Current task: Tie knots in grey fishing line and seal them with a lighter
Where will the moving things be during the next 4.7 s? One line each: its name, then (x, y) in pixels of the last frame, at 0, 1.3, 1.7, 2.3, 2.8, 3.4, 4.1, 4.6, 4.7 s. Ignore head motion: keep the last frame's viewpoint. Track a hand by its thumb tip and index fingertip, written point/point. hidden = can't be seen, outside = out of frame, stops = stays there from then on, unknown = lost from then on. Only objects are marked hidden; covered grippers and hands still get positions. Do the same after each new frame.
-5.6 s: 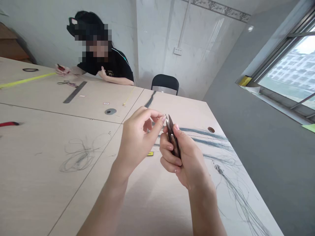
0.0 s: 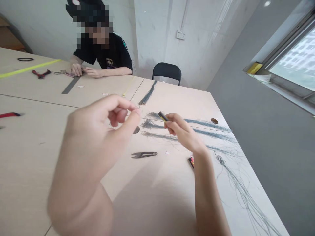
yellow lighter: (163, 117) (180, 125) (176, 126) (172, 125) (170, 125) (176, 123) (181, 120) (182, 123) (183, 123)
grey fishing line with hook: (139, 108) (166, 121) (168, 122) (166, 122) (165, 122) (163, 119) (163, 116) (167, 118) (166, 118)
left hand: (133, 112)/(133, 115) (160, 123)/(160, 128) (162, 125)/(161, 130) (159, 125)/(158, 131) (158, 125)/(158, 130) (158, 123)/(157, 127) (158, 118)/(158, 123) (155, 118)/(164, 119) (155, 117)/(164, 119)
right hand: (167, 122)/(164, 124) (180, 111)/(185, 133) (177, 114)/(181, 136) (175, 115)/(179, 135) (173, 117)/(178, 137) (178, 108)/(177, 134) (164, 115)/(167, 123) (169, 119)/(175, 127) (168, 120)/(177, 129)

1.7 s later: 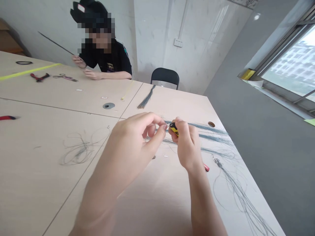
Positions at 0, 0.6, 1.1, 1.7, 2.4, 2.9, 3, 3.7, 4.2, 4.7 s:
yellow lighter: (174, 129) (171, 128) (169, 127) (174, 126) (180, 123) (181, 126) (181, 126) (177, 131) (229, 125) (235, 148)
grey fishing line with hook: (167, 125) (165, 125) (164, 125) (162, 123) (162, 119) (166, 121) (166, 121) (168, 117) (176, 117) (182, 134)
left hand: (161, 128)/(160, 133) (158, 127)/(158, 134) (157, 128)/(157, 133) (157, 126)/(157, 130) (158, 121)/(157, 126) (154, 121)/(163, 122) (155, 120)/(163, 123) (160, 117)/(164, 119) (140, 114)/(140, 114) (139, 124)/(138, 125)
right hand: (176, 118)/(179, 139) (174, 119)/(177, 138) (172, 120)/(176, 139) (176, 112)/(176, 137) (163, 118)/(166, 126) (168, 122)/(173, 130) (167, 123)/(176, 132) (169, 116)/(161, 126) (219, 118)/(223, 119) (236, 138)/(240, 142)

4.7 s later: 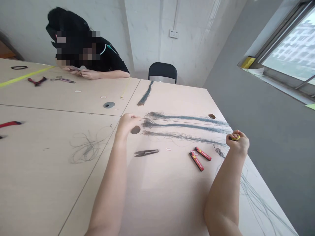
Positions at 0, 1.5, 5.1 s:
yellow lighter: (235, 137) (228, 114) hidden
grey fishing line with hook: (183, 127) (189, 110) hidden
left hand: (140, 120)/(139, 122) (162, 113)/(158, 113) (98, 129)/(92, 130)
right hand: (236, 127)/(240, 131) (218, 111)/(219, 109) unknown

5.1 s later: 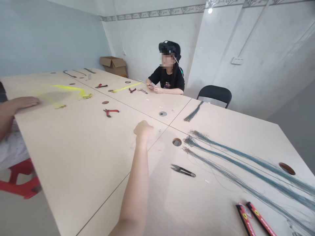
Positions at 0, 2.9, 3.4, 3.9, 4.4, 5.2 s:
yellow lighter: hidden hidden outside (254, 158) (251, 157) outside
grey fishing line with hook: hidden hidden (227, 158) (205, 141) (212, 147) (201, 131)

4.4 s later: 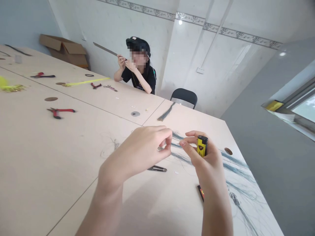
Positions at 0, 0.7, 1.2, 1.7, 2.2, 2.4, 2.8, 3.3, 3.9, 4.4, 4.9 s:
yellow lighter: (201, 146) (238, 146) (259, 154) (214, 144) (209, 147) (205, 147) (204, 147) (205, 146) (207, 143) (206, 144) (205, 143)
grey fishing line with hook: (176, 142) (169, 129) (176, 130) (185, 138) (181, 141) (181, 141) (184, 139) (185, 137) (187, 136) (186, 136) (185, 138)
left hand: (162, 145)/(162, 149) (118, 116)/(116, 118) (116, 113)/(111, 116) unknown
right hand: (182, 140)/(186, 139) (215, 139)/(221, 138) (233, 145)/(240, 147) (193, 136)/(197, 138) (186, 139)/(190, 142) (185, 140)/(189, 142) (185, 142)/(189, 140) (186, 140)/(185, 144) (189, 134)/(187, 141) (188, 135)/(186, 143) (186, 137)/(186, 142)

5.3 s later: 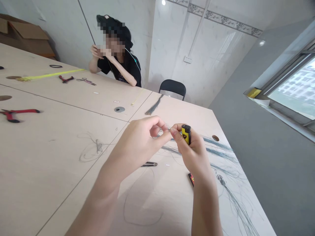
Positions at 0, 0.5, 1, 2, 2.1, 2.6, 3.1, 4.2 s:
black thread snips: (149, 164) (149, 164) (149, 164) (149, 164) (149, 164) (149, 164) (149, 164) (129, 164)
yellow lighter: (186, 135) (188, 133) (187, 133) (188, 133) (187, 133) (160, 139) (145, 154) (142, 155)
grey fishing line with hook: (170, 130) (171, 128) (171, 128) (170, 129) (170, 129) (153, 112) (143, 104) (147, 108)
left hand: (171, 131)/(163, 136) (169, 126)/(163, 135) (168, 124)/(162, 135) (169, 127)/(164, 136) (169, 128)/(165, 136) (152, 113)/(153, 118) (139, 109)/(143, 115) (144, 110)/(147, 114)
right hand: (172, 128)/(172, 136) (175, 127)/(174, 136) (173, 128)/(175, 137) (173, 129)/(173, 137) (172, 129)/(172, 137) (157, 140)/(157, 143) (147, 155)/(144, 155) (146, 168)/(144, 165)

